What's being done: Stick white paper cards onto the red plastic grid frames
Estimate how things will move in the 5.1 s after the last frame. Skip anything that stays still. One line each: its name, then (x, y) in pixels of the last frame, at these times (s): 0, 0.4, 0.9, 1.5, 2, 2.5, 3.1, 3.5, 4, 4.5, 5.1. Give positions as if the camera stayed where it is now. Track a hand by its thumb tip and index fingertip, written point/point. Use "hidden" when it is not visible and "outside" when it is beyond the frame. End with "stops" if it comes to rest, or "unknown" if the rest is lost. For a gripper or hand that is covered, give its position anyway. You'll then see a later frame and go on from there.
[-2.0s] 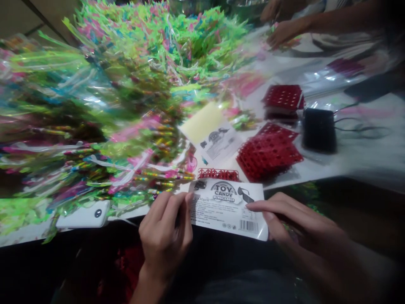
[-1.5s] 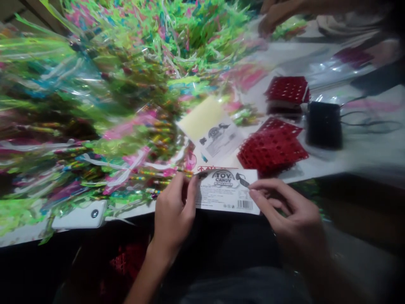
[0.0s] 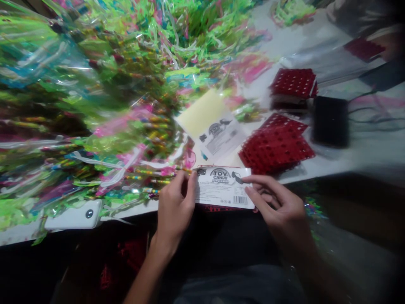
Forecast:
white printed Toy Candy label: (223, 187) (222, 186) (221, 187) (231, 192) (225, 195) (225, 190) (221, 163) (199, 140) (201, 138) (230, 192) (237, 245)
red plastic grid frame: (220, 209) (220, 209) (220, 209) (229, 219) (208, 164) (193, 181) (222, 217) (212, 205) (215, 203) (235, 227) (257, 292)
left hand: (195, 175)/(189, 192) (194, 173)/(189, 192) (193, 169)/(187, 192) (195, 189)/(186, 197) (183, 198)/(176, 186) (204, 209)/(190, 190) unknown
right hand: (245, 186)/(241, 182) (244, 187)/(241, 182) (243, 187)/(239, 182) (270, 192)/(267, 190) (300, 187)/(300, 163) (281, 193)/(289, 171) (282, 288)/outside outside/(302, 237) (289, 253)/(255, 226) (262, 244)/(249, 187) (262, 260)/(251, 245)

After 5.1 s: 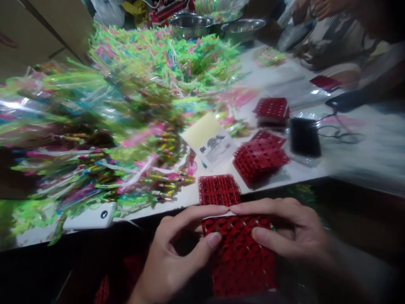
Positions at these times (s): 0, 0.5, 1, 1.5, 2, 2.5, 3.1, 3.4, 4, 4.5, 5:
white printed Toy Candy label: (225, 215) (232, 204) (341, 177) (280, 114) hidden hidden hidden hidden hidden hidden hidden
red plastic grid frame: (242, 255) (244, 239) (344, 157) (284, 98) (280, 97) (273, 106) stops
yellow label backing sheet: (202, 132) (202, 132) (202, 132) (204, 127) (206, 127) (207, 116) (236, 264) (216, 234) (211, 235) (216, 221) (293, 225)
white printed Toy Candy label: (216, 148) (216, 148) (216, 148) (216, 148) (218, 138) (210, 118) (231, 220) (220, 241) (214, 235) (219, 229) hidden
right hand: (244, 228)/(233, 211) (243, 211)/(238, 206) (367, 133)/(360, 128) (294, 80)/(295, 78) (290, 77)/(290, 79) (257, 88)/(249, 75) unknown

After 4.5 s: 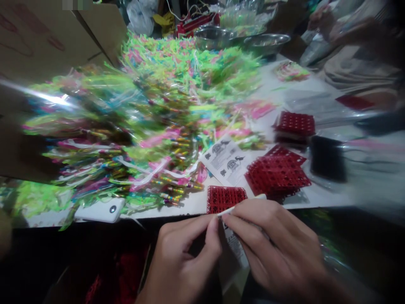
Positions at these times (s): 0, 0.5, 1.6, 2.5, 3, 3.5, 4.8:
yellow label backing sheet: (233, 241) (320, 260) (242, 251) (235, 225) (238, 235) (206, 145) (220, 171)
white printed Toy Candy label: (234, 249) hidden (240, 260) (252, 257) (279, 265) (306, 273) (250, 244)
left hand: (220, 222)/(232, 243) outside/(227, 219) (226, 217)/(232, 237) (228, 218)/(225, 246) (199, 172)/(196, 185) (212, 184)/(201, 153) (229, 236)/(237, 236)
right hand: (235, 224)/(221, 214) outside/(314, 168) (244, 223)/(230, 218) (247, 232)/(237, 226) unknown

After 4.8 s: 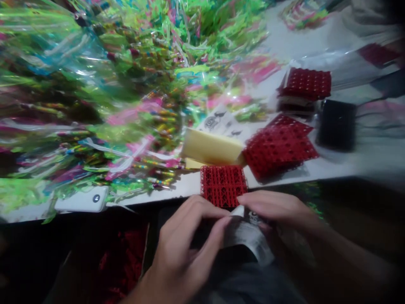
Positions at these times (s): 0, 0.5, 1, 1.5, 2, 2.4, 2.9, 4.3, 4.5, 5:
white printed Toy Candy label: (248, 234) (234, 206) (233, 207) (244, 213) (230, 196) (226, 186) (224, 187) (224, 186) (223, 187) (227, 190)
red plastic grid frame: (223, 185) (223, 185) (223, 185) (223, 185) (223, 185) (223, 185) (223, 185) (223, 185) (223, 185) (226, 170)
left hand: (223, 225)/(233, 226) (205, 193)/(205, 194) (203, 214)/(211, 210) (201, 213)/(202, 209) (198, 187)/(196, 189) (199, 180)/(188, 166) (199, 175)/(195, 176) (200, 174)/(198, 179) (201, 170)/(196, 183) (185, 177)/(184, 178)
right hand: (267, 223)/(250, 202) (260, 194)/(271, 188) (257, 212)/(268, 201) (276, 203)/(282, 199) (260, 190)/(255, 189) (250, 182)/(251, 183) (244, 185)/(249, 182) (246, 185)/(246, 186) (245, 184)/(246, 181) (259, 194)/(262, 184)

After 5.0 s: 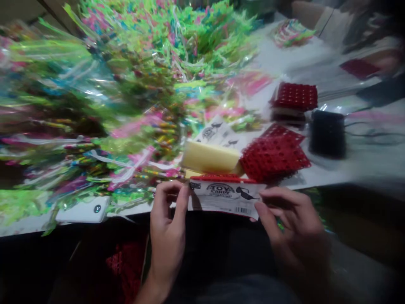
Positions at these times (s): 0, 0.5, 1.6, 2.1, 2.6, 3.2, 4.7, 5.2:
yellow label backing sheet: (211, 159) (211, 159) (211, 159) (211, 159) (211, 159) (211, 159) (216, 158) (172, 144)
white printed Toy Candy label: (225, 199) (220, 210) (192, 170) (193, 159) (189, 154) (205, 185) (296, 101) (303, 108)
red plastic grid frame: (223, 179) (214, 180) (203, 234) (205, 207) (206, 195) (219, 224) (313, 82) (291, 124)
left hand: (184, 186)/(183, 188) (189, 212)/(162, 196) (215, 284)/(203, 258) (198, 231)/(204, 227) (205, 244)/(215, 249) (202, 219)/(190, 194) (197, 151)/(204, 141) (151, 149)/(146, 152)
right hand: (256, 202)/(257, 193) (259, 199)/(274, 174) (248, 295)/(230, 260) (257, 215)/(242, 219) (238, 216)/(225, 189) (254, 234)/(236, 188) (341, 53)/(337, 61) (310, 107)/(315, 116)

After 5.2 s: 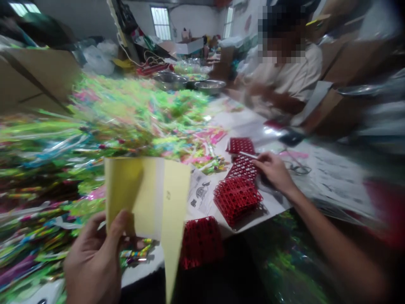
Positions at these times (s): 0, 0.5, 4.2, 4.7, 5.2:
yellow label backing sheet: (151, 203) (198, 280) hidden hidden hidden
left hand: (131, 211)/(126, 212) (164, 258)/(164, 248) unknown
right hand: (252, 156)/(257, 160) (205, 266)/(194, 230) (184, 181)/(179, 178) unknown

